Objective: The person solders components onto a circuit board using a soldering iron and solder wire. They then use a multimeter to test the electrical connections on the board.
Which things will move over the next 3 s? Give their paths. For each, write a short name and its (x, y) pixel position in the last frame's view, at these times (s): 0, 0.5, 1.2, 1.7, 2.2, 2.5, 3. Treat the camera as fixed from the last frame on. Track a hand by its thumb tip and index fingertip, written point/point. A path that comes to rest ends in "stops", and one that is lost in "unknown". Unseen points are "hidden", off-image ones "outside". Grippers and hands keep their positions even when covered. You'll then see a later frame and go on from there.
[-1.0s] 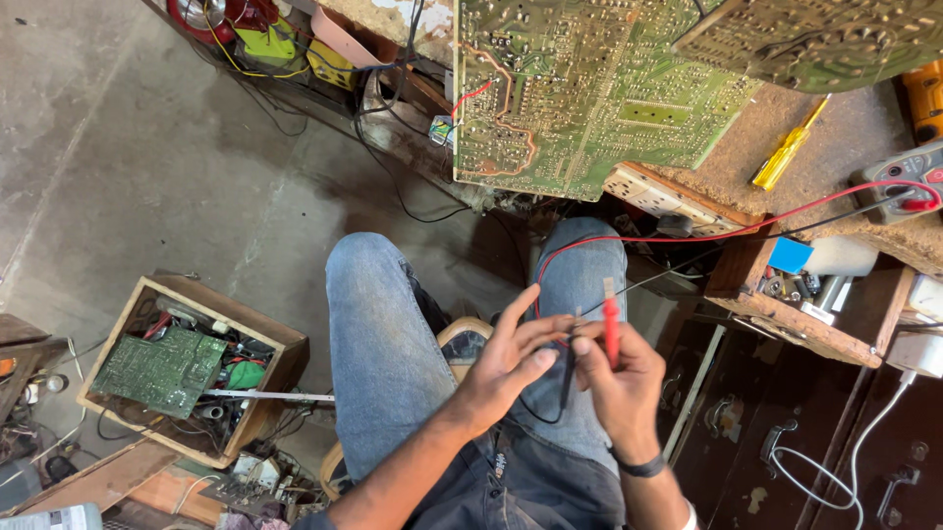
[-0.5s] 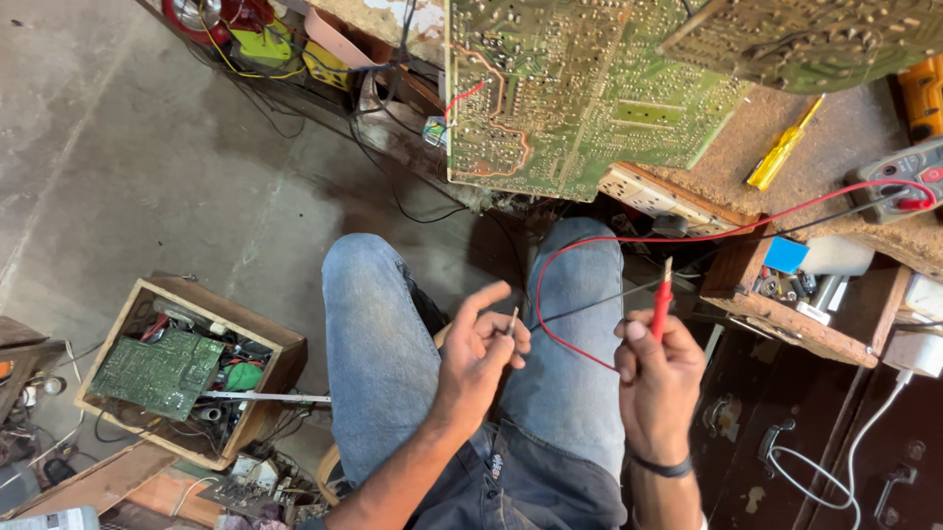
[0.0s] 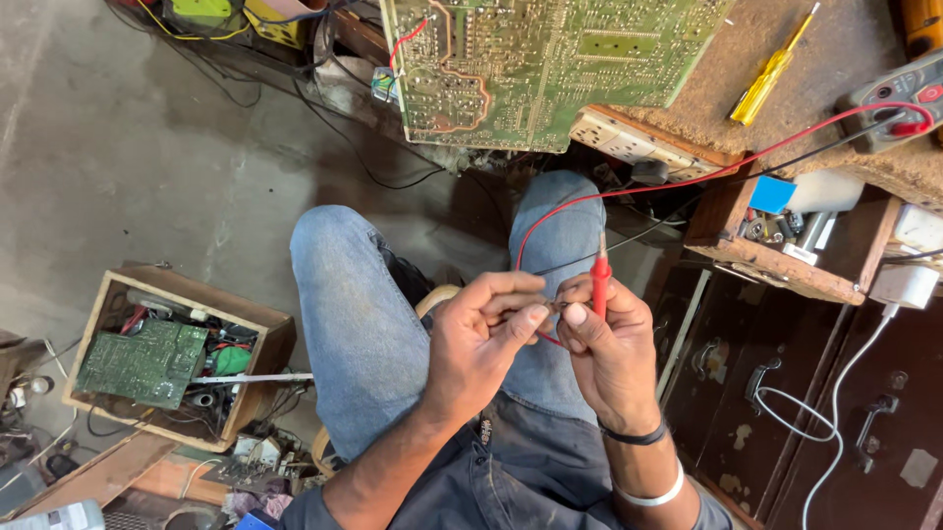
red multimeter probe: (600, 286) (616, 268) (622, 275) (642, 311) (594, 308) (593, 323) (585, 314)
black multimeter probe: (505, 317) (493, 324) (483, 335) (489, 339) (506, 338) (511, 337) (527, 333)
tiny electronic component: (556, 306) (546, 309) (542, 314) (547, 317) (564, 319) (569, 320) (578, 322)
left hand: (537, 313)/(537, 290) (534, 317)/(504, 249) (530, 324)/(488, 244) (533, 329)/(491, 248) (549, 331)/(509, 251) (557, 332)/(519, 251) (564, 335)/(537, 258)
right hand: (574, 310)/(573, 300) (555, 315)/(589, 270) (603, 314)/(609, 271) (631, 314)/(613, 292) (596, 312)/(581, 295) (584, 327)/(571, 313) (587, 315)/(585, 320)

